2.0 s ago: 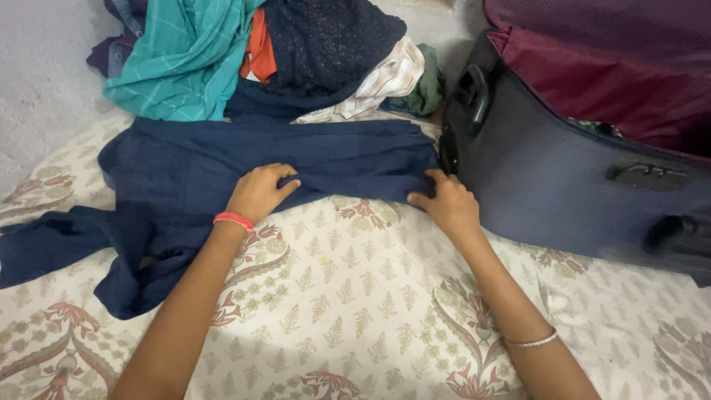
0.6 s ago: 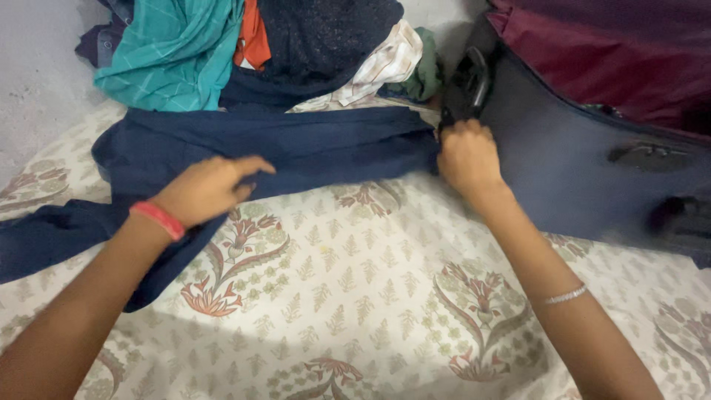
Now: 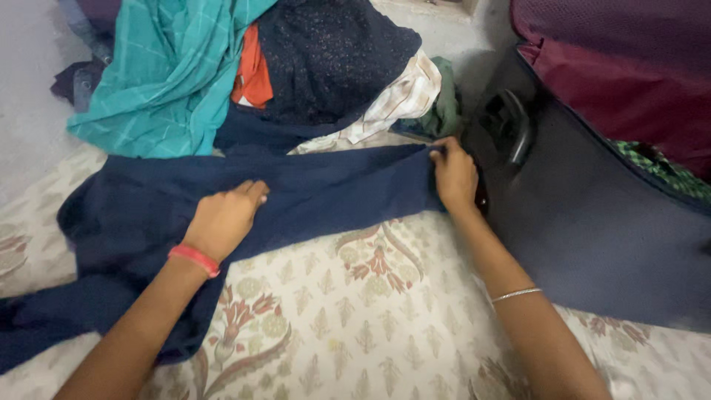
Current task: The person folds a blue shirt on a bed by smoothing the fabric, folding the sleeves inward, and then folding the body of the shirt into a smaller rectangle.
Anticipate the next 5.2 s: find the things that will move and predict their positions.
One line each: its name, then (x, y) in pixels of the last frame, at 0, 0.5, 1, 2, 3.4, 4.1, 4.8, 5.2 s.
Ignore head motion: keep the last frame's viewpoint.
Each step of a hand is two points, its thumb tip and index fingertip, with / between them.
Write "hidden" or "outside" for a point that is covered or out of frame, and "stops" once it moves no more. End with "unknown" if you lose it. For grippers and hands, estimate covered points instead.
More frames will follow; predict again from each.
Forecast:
navy blue collared shirt: (222, 206) (227, 208) (238, 206) (236, 208) (242, 211) (244, 189) (259, 196) (262, 194)
left hand: (260, 200)/(258, 196) (341, 210)/(337, 180) (375, 226)/(370, 188) (372, 232)/(374, 202) (223, 198)/(231, 186) outside/(50, 162) (109, 257)/(84, 235) (72, 241)/(71, 223)
right hand: (433, 154)/(438, 146) (428, 164)/(438, 151) (451, 207)/(454, 182) (402, 200)/(415, 172) (243, 278)/(232, 244) (151, 78)/(153, 50) (189, 253)/(179, 228) (202, 248)/(176, 233)

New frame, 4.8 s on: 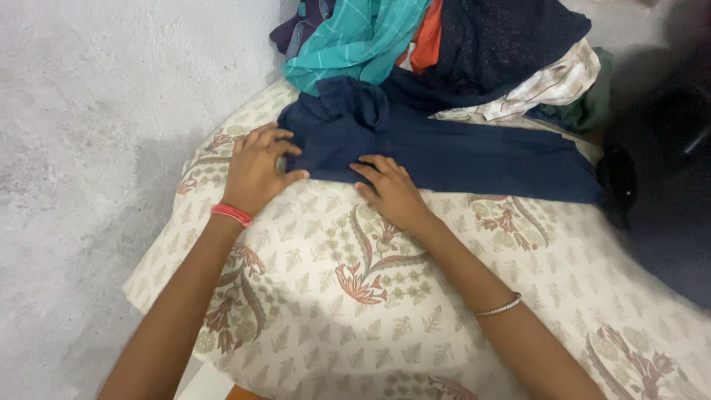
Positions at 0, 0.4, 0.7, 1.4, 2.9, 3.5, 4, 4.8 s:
navy blue collared shirt: (422, 153) (422, 153) (425, 152) (428, 148) (405, 160) (398, 169) (416, 154) (418, 167)
left hand: (309, 175)/(294, 156) (286, 158)/(285, 146) (280, 166)/(275, 143) (285, 157)/(284, 134) (443, 185)/(446, 175) (486, 203)/(487, 174) (387, 169)/(395, 162) (388, 165)/(384, 157)
right hand: (358, 187)/(353, 166) (366, 187)/(350, 170) (365, 185)/(350, 168) (345, 143)/(344, 120) (516, 183)/(524, 161) (539, 194)/(566, 174) (355, 105)/(376, 89) (519, 157)/(517, 141)

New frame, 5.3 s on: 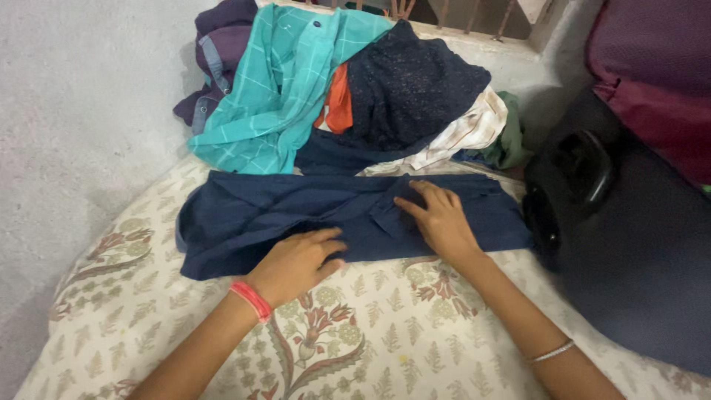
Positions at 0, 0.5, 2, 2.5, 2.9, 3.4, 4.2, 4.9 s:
navy blue collared shirt: (344, 220) (342, 222) (351, 213) (351, 222) (352, 216) (355, 216) (335, 223) (325, 224)
left hand: (339, 266)/(340, 248) (322, 230)/(334, 206) (227, 252)/(227, 215) (211, 250)/(209, 245) (247, 209)/(252, 207) (310, 193)/(300, 193) (365, 221)/(356, 194) (386, 207)/(376, 182)
right hand: (428, 219)/(403, 198) (493, 194)/(489, 194) (332, 218)/(326, 204) (261, 265)/(250, 242) (264, 262)/(258, 243) (264, 270)/(254, 246) (439, 205)/(453, 185) (418, 198)/(425, 179)

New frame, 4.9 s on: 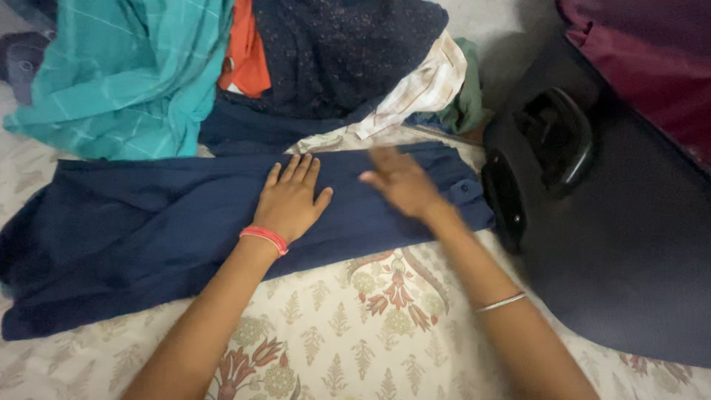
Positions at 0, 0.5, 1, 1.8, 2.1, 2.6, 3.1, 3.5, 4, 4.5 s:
navy blue collared shirt: (250, 220) (254, 223) (280, 214) (301, 209) (305, 208) (302, 213) (291, 213) (339, 201) (342, 213) (340, 216)
left hand: (328, 193)/(314, 160) (328, 194)/(314, 162) (314, 208)/(293, 171) (74, 211)/(71, 170) (47, 214)/(23, 213) outside/(21, 112) (183, 42)/(211, 43) (327, 102)/(326, 93) (322, 190)/(301, 172) (331, 196)/(311, 171)
right hand: (367, 178)/(374, 151) (400, 159)/(411, 139) (399, 166)/(415, 139) (127, 194)/(154, 163) (84, 168)/(116, 150) (59, 123)/(26, 126) (198, 39)/(157, 21) (388, 136)/(397, 139) (407, 145)/(389, 152) (459, 134)/(431, 149)

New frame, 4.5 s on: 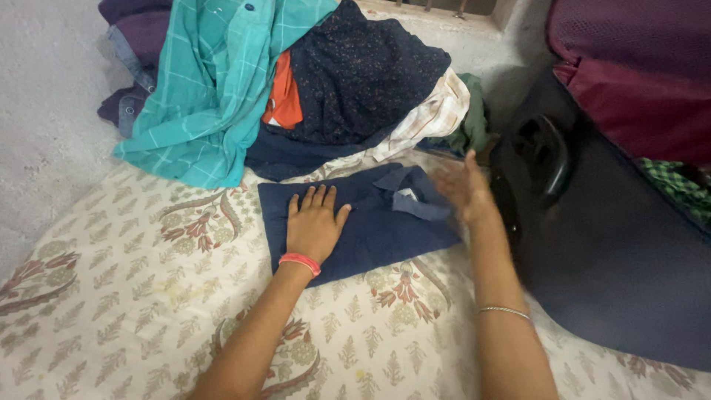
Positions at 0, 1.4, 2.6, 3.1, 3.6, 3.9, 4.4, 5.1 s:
left hand: (348, 207)/(331, 187) (313, 200)/(294, 183) (323, 203)/(294, 185) (351, 228)/(336, 197) (343, 222)/(330, 190) (336, 228)/(325, 198) (353, 273)/(345, 261) (345, 195)/(336, 186)
right hand: (460, 154)/(437, 168) (339, 187)/(338, 182) (406, 158)/(410, 158) (390, 194)/(407, 202) (413, 209)/(432, 182) (412, 231)/(433, 193) (407, 245)/(392, 268) (380, 236)/(372, 237)

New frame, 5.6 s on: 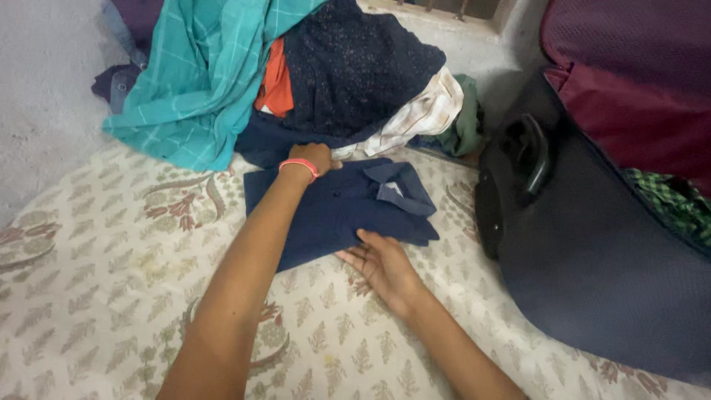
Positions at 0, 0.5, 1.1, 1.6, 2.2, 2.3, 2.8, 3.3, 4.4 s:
navy blue collared shirt: (337, 211) (335, 208) (365, 138) (372, 218) (364, 219) (365, 220) (371, 225) stops
left hand: (339, 166)/(326, 161) (328, 140)/(319, 143) (312, 70)/(311, 83) (301, 231)/(299, 231) (373, 223)/(357, 191) (370, 227)/(357, 195) (369, 231)/(357, 199) stops
right hand: (360, 231)/(358, 240) (378, 227)/(374, 230) (436, 97)/(425, 105) (439, 253)/(434, 252) (378, 209)/(394, 191) (378, 215)/(395, 194) (386, 177)/(391, 167) (364, 178)/(364, 164) (367, 183)/(370, 173)

